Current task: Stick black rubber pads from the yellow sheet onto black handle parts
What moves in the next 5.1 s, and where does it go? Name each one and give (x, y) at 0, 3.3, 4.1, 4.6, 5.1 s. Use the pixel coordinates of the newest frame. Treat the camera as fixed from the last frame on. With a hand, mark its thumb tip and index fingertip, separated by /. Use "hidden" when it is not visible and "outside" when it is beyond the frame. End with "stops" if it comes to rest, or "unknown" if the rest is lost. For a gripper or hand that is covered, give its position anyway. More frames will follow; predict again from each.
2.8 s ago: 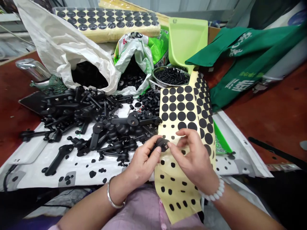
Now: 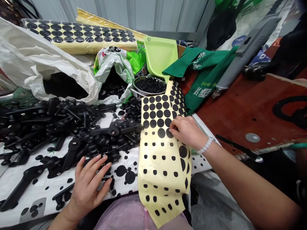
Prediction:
black plastic handle: hidden (74, 125) (123, 154) (121, 156) (124, 161)
round black rubber pad: (169, 133) (167, 137) (132, 148) stops
left hand: (107, 175)/(110, 165) (87, 120)/(88, 112) (131, 157)/(133, 138) (133, 154)/(134, 138) (133, 151)/(134, 140)
right hand: (173, 127)/(173, 131) (169, 137)/(166, 136) (138, 142)/(141, 146) (137, 142)/(138, 147) (139, 144)/(139, 147)

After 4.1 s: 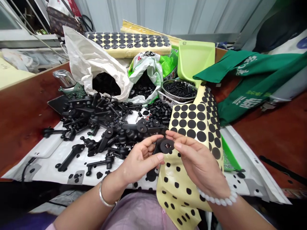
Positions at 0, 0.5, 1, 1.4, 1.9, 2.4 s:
black plastic handle: (160, 149) (157, 152) (157, 157) (156, 160) (61, 145) (75, 160)
round black rubber pad: (167, 146) (163, 146) (163, 146) (161, 151) hidden hidden
left hand: (166, 154)/(164, 137) (165, 152)/(164, 137) (165, 150)/(163, 140) (164, 153)/(163, 143) (69, 143)/(62, 134) (109, 146)/(104, 132)
right hand: (174, 142)/(175, 146) (171, 142)/(171, 147) (170, 144)/(169, 147) (163, 147)/(166, 140) unknown

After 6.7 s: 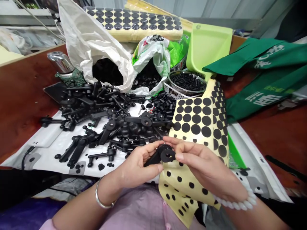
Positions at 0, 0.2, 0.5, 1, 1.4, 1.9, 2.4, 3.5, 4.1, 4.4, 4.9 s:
round black rubber pad: (167, 155) (167, 155) (166, 155) (165, 154) (165, 153) (165, 154) (163, 153) (163, 149) (166, 157) stops
left hand: (167, 166)/(172, 143) (166, 168)/(172, 143) (165, 169)/(173, 142) (164, 157)/(168, 143) (163, 157)/(169, 144) (163, 160)/(167, 145) (160, 158)/(164, 145) (165, 158)/(165, 142) (164, 166)/(170, 148) (162, 167)/(171, 149) (162, 171)/(169, 148)
right hand: (173, 154)/(180, 161) (172, 153)/(179, 160) (171, 154)/(177, 160) (169, 152)/(176, 161) (171, 150)/(174, 158) (171, 152)/(174, 158) (171, 151)/(171, 157) (178, 184)/(175, 194) (170, 152)/(175, 160) stops

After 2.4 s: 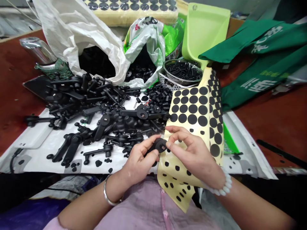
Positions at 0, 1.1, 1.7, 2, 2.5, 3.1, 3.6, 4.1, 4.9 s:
left hand: (158, 150)/(161, 137) (163, 149)/(162, 134) (162, 157)/(168, 139) (160, 159)/(169, 140) (161, 162)/(167, 139) (162, 151)/(164, 140) (159, 158)/(164, 139) (157, 154)/(161, 137) (157, 161)/(167, 141)
right hand: (169, 142)/(170, 148) (177, 175)/(175, 185) (168, 143)/(174, 151) (168, 144)/(173, 151) (167, 143)/(172, 151) (168, 144)/(171, 150) (166, 143)/(171, 150) (170, 144)/(173, 150) (167, 145)/(173, 152)

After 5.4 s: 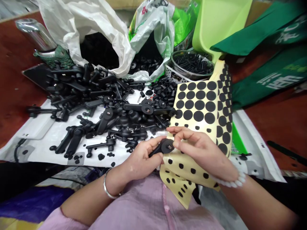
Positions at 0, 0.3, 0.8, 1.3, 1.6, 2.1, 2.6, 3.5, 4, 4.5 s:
round black rubber pad: (167, 146) (167, 145) (167, 145) (167, 153) (169, 148) (167, 146) (167, 146) (165, 144) (164, 143) (160, 142)
left hand: (163, 155)/(169, 136) (163, 142)/(167, 135) (166, 154)/(170, 138) (168, 153)/(172, 137) (167, 154)/(175, 141) (163, 157)/(173, 138) (165, 155)/(173, 139) (164, 152)/(168, 138) (163, 150)/(166, 135) (161, 143)/(165, 136)
right hand: (173, 142)/(178, 149) (173, 142)/(177, 147) (173, 140)/(175, 147) (176, 150)/(179, 156) (175, 142)/(180, 150) (173, 142)/(177, 148) (173, 142)/(176, 148) (172, 143)/(174, 149) (172, 140)/(176, 141) (167, 138)/(165, 139)

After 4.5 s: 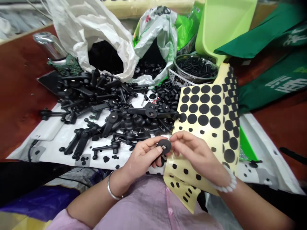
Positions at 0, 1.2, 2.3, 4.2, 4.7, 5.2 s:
black plastic handle: hidden hidden hidden (119, 107) (112, 87) (165, 126)
left hand: (165, 148)/(169, 140) (121, 142)/(120, 124) (216, 156)/(215, 133) (119, 108)/(117, 108) (107, 90)/(109, 95) (150, 109)/(158, 121)
right hand: (171, 143)/(169, 143) (226, 136)/(221, 137) (220, 119)/(217, 120) unknown

